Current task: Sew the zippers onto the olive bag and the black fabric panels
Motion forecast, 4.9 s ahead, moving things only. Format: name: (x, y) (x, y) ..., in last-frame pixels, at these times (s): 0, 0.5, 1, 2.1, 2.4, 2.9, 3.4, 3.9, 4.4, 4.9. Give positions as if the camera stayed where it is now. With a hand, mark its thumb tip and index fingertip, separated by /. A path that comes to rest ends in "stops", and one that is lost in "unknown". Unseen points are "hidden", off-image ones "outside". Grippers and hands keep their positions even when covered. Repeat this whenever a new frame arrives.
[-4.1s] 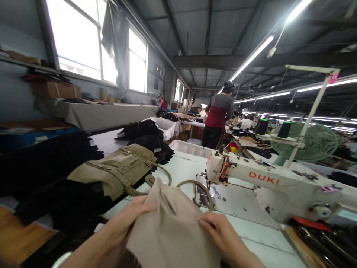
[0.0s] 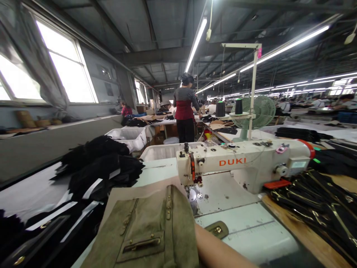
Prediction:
olive canvas bag with handles: hidden (141, 241) outside outside outside (149, 242) (158, 230) (162, 225) stops

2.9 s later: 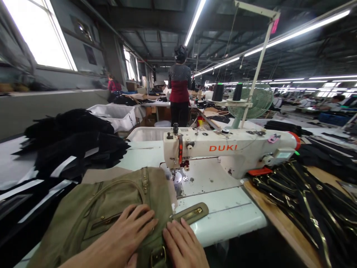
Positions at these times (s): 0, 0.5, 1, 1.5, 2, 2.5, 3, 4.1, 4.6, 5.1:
olive canvas bag with handles: (126, 223) (137, 211) (142, 206) (144, 202) (143, 204) (136, 207) (136, 211) (146, 206) stops
left hand: (124, 252)/(159, 223) (143, 207)/(163, 193) (150, 209)/(166, 201) (164, 203)/(172, 204) (163, 201)/(172, 201) (161, 201)/(169, 197) (160, 205)/(173, 207) (154, 209)/(175, 208) (157, 210)/(177, 208) (153, 213)/(179, 210)
right hand: (170, 243)/(164, 232) (166, 220)/(165, 213) (171, 217)/(168, 212) (172, 217)/(168, 211) (175, 200)/(173, 197) (171, 199)/(171, 197) (175, 206)/(179, 210) (179, 209)/(179, 207) (181, 207)/(182, 213) (182, 219)/(181, 213)

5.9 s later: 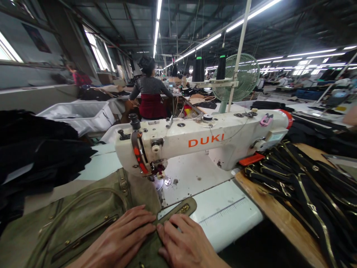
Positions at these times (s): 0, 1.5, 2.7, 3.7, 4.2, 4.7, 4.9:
olive canvas bag with handles: (109, 237) (117, 235) (119, 230) (135, 236) (142, 240) (139, 245) (139, 245)
left hand: (139, 237)/(156, 229) (150, 200)/(158, 194) (150, 201)/(160, 192) (154, 201)/(160, 192) (149, 178)/(150, 182) stops
right hand: (151, 251)/(159, 237) (164, 195)/(154, 193) (162, 177)/(162, 185) (164, 178)/(167, 182) (164, 178)/(162, 178) (156, 182)/(156, 181) (155, 182)/(155, 182)

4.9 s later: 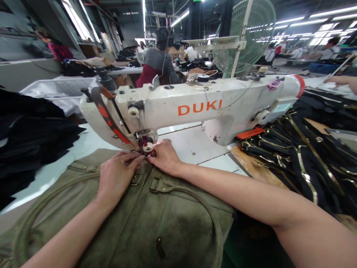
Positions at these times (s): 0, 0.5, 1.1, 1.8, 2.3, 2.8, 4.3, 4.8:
olive canvas bag with handles: (131, 212) (129, 212) (127, 214) (129, 220) (130, 220) (130, 220) (118, 216) (121, 224)
left hand: (141, 155)/(141, 157) (139, 156)/(143, 157) (137, 157)/(140, 157) (139, 155)/(140, 158) (140, 155)/(142, 159) (142, 158)/(143, 157) (139, 160)/(139, 158) (133, 154)/(137, 153)

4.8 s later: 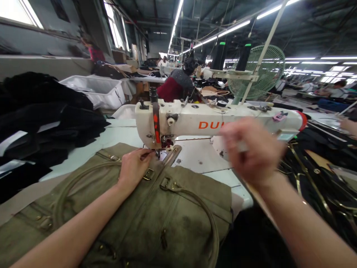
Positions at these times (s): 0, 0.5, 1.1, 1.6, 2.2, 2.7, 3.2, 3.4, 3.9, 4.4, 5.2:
olive canvas bag with handles: (134, 210) (136, 209) (135, 209) (136, 199) (141, 191) (142, 184) (143, 178) (125, 202) (131, 201) (132, 203) (138, 198)
pink-handled scissors: (280, 116) (280, 116) (280, 116) (280, 116) (280, 116) (284, 115) (271, 159) (208, 182) (175, 181) (291, 117) (284, 119)
left hand: (153, 152)/(155, 153) (155, 153)/(156, 153) (156, 154)/(154, 155) (160, 166)/(165, 167) (151, 168)/(153, 175) unknown
right hand: (210, 142)/(209, 139) (166, 156)/(159, 156) (169, 156)/(160, 158) (159, 162)/(161, 167) (200, 154)/(201, 161) (279, 109)/(281, 112) (272, 142)/(261, 150) (207, 172)/(204, 183) (169, 178)/(172, 181) (283, 109)/(285, 113) (170, 153)/(170, 155)

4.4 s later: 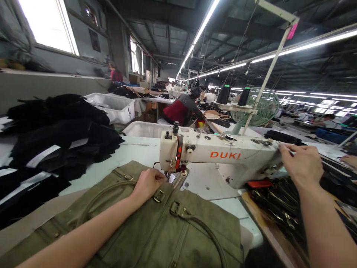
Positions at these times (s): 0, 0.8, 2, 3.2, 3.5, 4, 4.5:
olive canvas bag with handles: (142, 227) (147, 222) (149, 221) (148, 222) (148, 221) (149, 218) (147, 216)
left hand: (166, 178)/(164, 179) (163, 177)/(164, 180) (164, 178)/(165, 179) (164, 178)/(165, 179) (167, 180)/(168, 179) (167, 195)/(169, 186) (165, 200)/(171, 185)
right hand: (283, 144)/(285, 147) (179, 175)/(179, 176) (179, 175)/(179, 178) (171, 179)/(170, 178) (173, 178)/(171, 179) (184, 167)/(181, 171) (176, 186)/(170, 188)

